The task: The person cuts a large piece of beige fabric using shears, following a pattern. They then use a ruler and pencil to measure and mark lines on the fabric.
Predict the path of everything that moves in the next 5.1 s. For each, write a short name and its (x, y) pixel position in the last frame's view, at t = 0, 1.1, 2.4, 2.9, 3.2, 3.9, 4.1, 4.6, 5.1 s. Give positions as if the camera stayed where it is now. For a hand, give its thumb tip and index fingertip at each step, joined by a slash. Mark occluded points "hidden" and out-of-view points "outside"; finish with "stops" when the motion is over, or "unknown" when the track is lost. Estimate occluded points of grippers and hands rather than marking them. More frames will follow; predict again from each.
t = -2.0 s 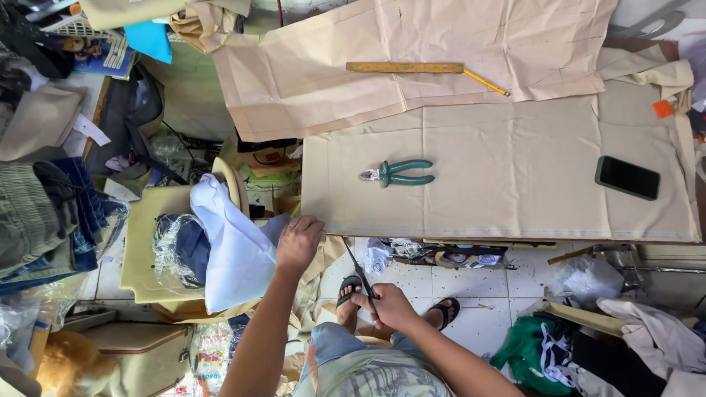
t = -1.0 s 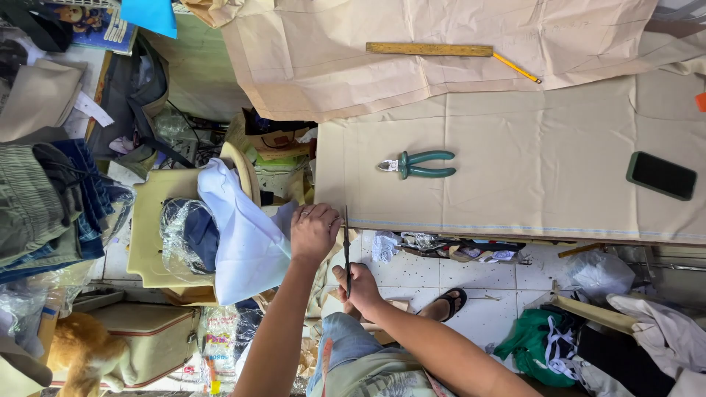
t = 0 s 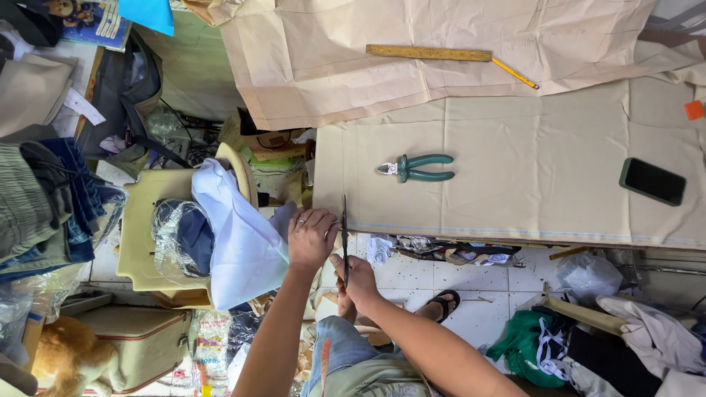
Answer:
black tailor's shears: (344, 240) (344, 207) (343, 171) (343, 167) (353, 182) (571, 327) (625, 363) (679, 321) outside
short beige fabric strip: hidden (324, 183) (324, 169) (325, 166) (332, 165) (438, 81) (487, 98) hidden hidden
left hand: (338, 224)/(334, 219) (335, 225)/(333, 220) (337, 228)/(332, 224) (338, 229)/(332, 224) (324, 214)/(327, 210) (462, 72)/(455, 55) (575, 201)/(575, 189) outside outside
right hand: (330, 255)/(336, 273) (334, 223)/(334, 242) (330, 179)/(335, 203) (330, 172)/(335, 195) (351, 177)/(344, 213) unknown

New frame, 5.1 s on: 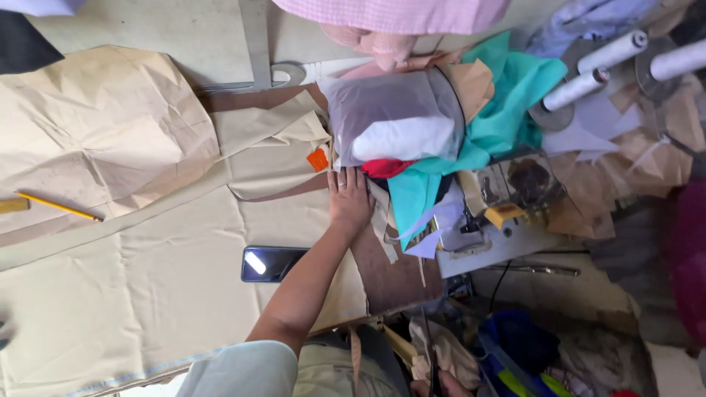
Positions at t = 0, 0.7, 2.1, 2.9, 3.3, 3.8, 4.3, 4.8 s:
black tailor's shears: (430, 353) (406, 259) (401, 280) (390, 290) (376, 294) (360, 306) (346, 309) (328, 312)
long beige selvage strip with blue stripe: hidden hidden (263, 329) (263, 329) (261, 327) (251, 334) (242, 335) (230, 338)
left hand: (373, 195)/(359, 168) (335, 316)/(327, 299) (372, 326)/(366, 303) (371, 328)/(365, 304) (372, 329)/(366, 304) (371, 332)/(366, 307) (370, 333)/(369, 313) (365, 335)/(369, 313)
right hand: (416, 369)/(414, 369) (414, 284)/(432, 277) (417, 292)/(427, 273) (403, 303)/(418, 290) (393, 308)/(407, 290) (374, 319)/(391, 306) (359, 324)/(377, 307) (344, 326)/(362, 310)

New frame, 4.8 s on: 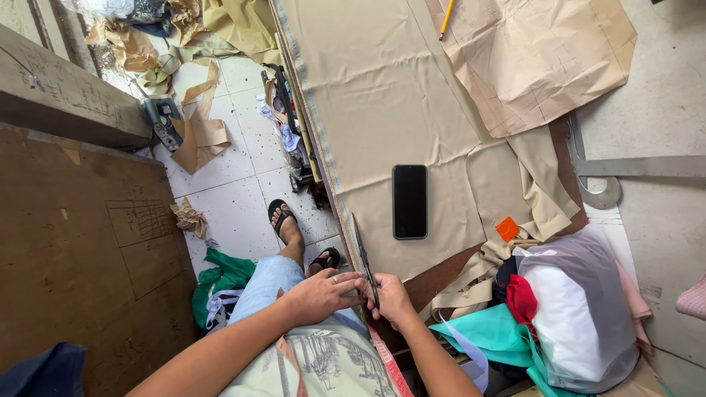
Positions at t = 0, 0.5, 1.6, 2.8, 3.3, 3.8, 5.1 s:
black tailor's shears: (365, 260) (362, 247) (358, 242) (353, 217) (348, 204) (343, 188) (337, 148)
long beige selvage strip with blue stripe: (330, 165) (328, 167) (328, 165) (330, 163) (324, 159) (322, 156) (313, 113)
left hand: (340, 301)/(362, 302) (334, 301)/(365, 302) (333, 299)/(353, 304) (329, 297)/(352, 304) (331, 295)/(353, 301) (332, 293)/(353, 301) (332, 172)/(320, 136)
right hand: (355, 278)/(369, 295) (355, 259)/(362, 281) (349, 256)/(358, 276) (344, 228)/(350, 252) (341, 216)/(346, 240) (335, 200)/(342, 223) (331, 159)/(337, 188)

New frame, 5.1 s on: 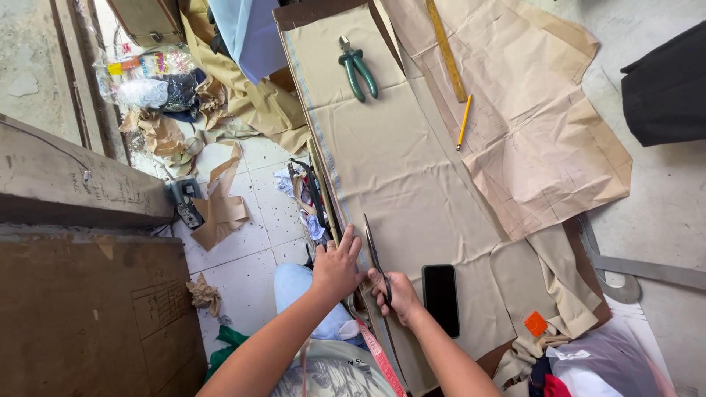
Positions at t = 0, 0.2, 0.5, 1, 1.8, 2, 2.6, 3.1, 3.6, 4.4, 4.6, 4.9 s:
black tailor's shears: (373, 254) (373, 250) (371, 237) (368, 226) (366, 205) (362, 193) (358, 184) (350, 166) (347, 162) (341, 145) stops
long beige selvage strip with blue stripe: (345, 215) (346, 214) (345, 209) (346, 208) (344, 201) (343, 197) (339, 188) (336, 184) (334, 178) (326, 157) (329, 160) (329, 154)
left hand: (367, 275)/(355, 241) (368, 273)/(354, 242) (366, 275)/(355, 241) (369, 274)/(359, 237) (370, 270)/(364, 237) (366, 266)/(363, 234) (335, 264)/(357, 234) (335, 260)/(354, 237) (328, 235)/(352, 233) (329, 151)/(314, 120) stops
right hand: (369, 266)/(373, 292) (364, 260)/(370, 283) (365, 247)/(368, 274) (364, 238)/(372, 259) (360, 218)/(371, 234) (357, 208)/(363, 224) (354, 201)/(356, 208) (344, 181)/(353, 195) (341, 177)/(347, 188) (333, 152)/(343, 176) stops

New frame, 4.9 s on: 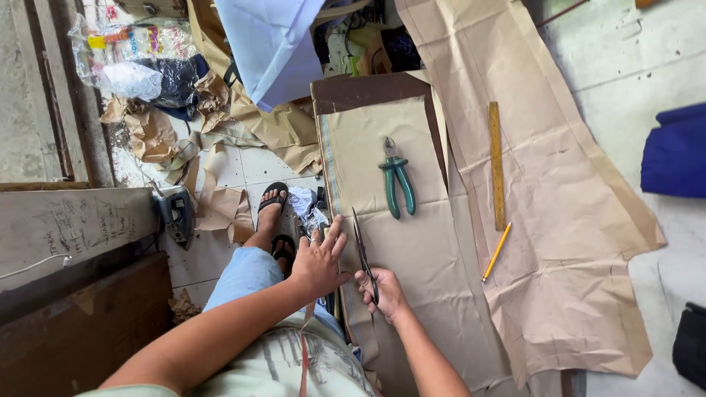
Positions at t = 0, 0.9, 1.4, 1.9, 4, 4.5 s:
black tailor's shears: (363, 254) (356, 222) (353, 202) (351, 187) (428, 350) (441, 328)
long beige selvage strip with blue stripe: (350, 281) (348, 255) (346, 243) (344, 234) hidden hidden
left hand: (351, 278)/(341, 234) (351, 275)/(346, 230) (349, 271)/(350, 227) (332, 269)/(345, 232) unknown
right hand: (354, 268)/(358, 288) (348, 238)/(355, 257) (350, 220)/(355, 238) (346, 205)/(348, 218) (387, 352)/(412, 373) (402, 353)/(408, 349)

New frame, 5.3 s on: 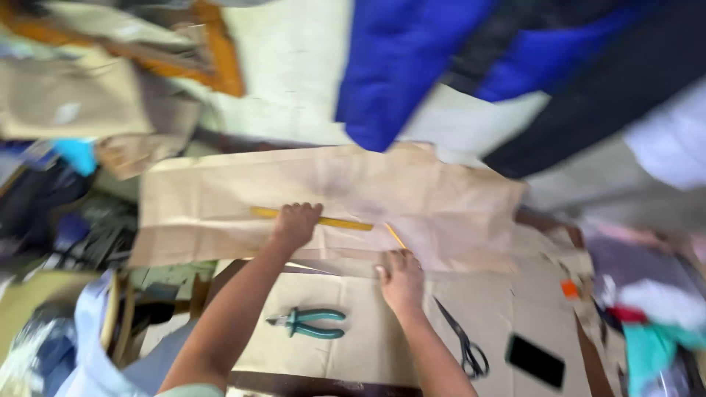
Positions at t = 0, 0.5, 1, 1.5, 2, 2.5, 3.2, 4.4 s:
wooden ruler: (312, 219) (234, 320) (253, 378) (238, 334) (241, 328) (243, 325) stops
yellow pencil: (397, 238) (387, 238) (316, 324) (273, 271) (273, 263) (277, 256) (271, 246) (261, 244)
left hand: (310, 220)/(317, 210) (231, 320)/(253, 297) (275, 373)/(281, 364) (261, 375)/(235, 369) (263, 365)/(235, 360) (264, 366)/(233, 361) (265, 364)/(236, 359) (259, 348)/(243, 319)
right hand: (380, 268)/(389, 250) (398, 256)/(392, 243) (324, 320)/(298, 313) (273, 271)/(255, 272) (270, 269)/(249, 267) (272, 260)/(257, 262) (264, 260)/(253, 258) (264, 260)/(255, 259)

